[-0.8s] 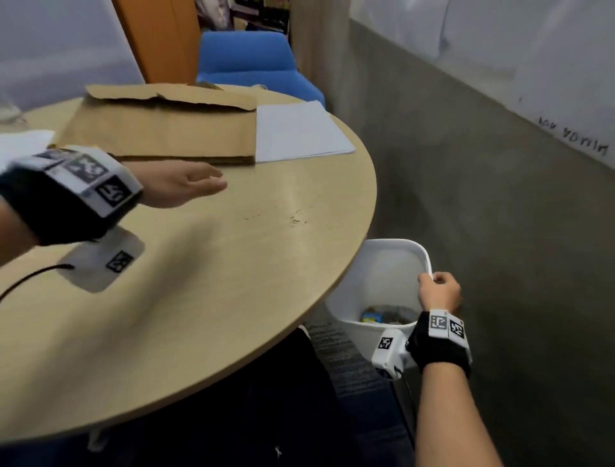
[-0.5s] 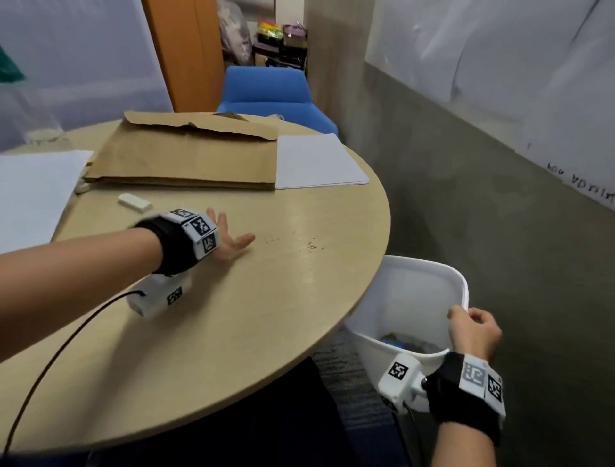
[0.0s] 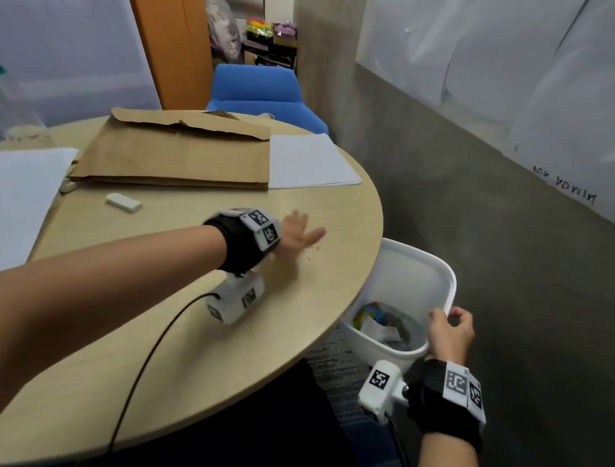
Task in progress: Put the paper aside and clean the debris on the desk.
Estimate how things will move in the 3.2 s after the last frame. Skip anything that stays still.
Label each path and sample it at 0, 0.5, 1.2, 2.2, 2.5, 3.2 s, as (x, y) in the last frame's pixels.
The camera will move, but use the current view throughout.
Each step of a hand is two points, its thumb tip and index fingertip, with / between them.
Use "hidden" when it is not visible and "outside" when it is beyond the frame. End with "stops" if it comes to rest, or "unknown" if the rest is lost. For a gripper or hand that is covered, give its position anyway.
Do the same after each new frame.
white plastic waste bin: (398, 303) (406, 302) (411, 303) (411, 301) (417, 297) (411, 296)
left hand: (319, 232)/(297, 217) (345, 259)/(316, 232) (384, 286)/(359, 269) (430, 287)/(410, 274) (318, 217)/(297, 202) (372, 251)/(358, 228)
right hand: (437, 311)/(444, 307) (429, 321)/(444, 317) (422, 315)/(445, 316) (419, 318)/(442, 318) (425, 313)/(453, 315) (422, 311)/(445, 313)

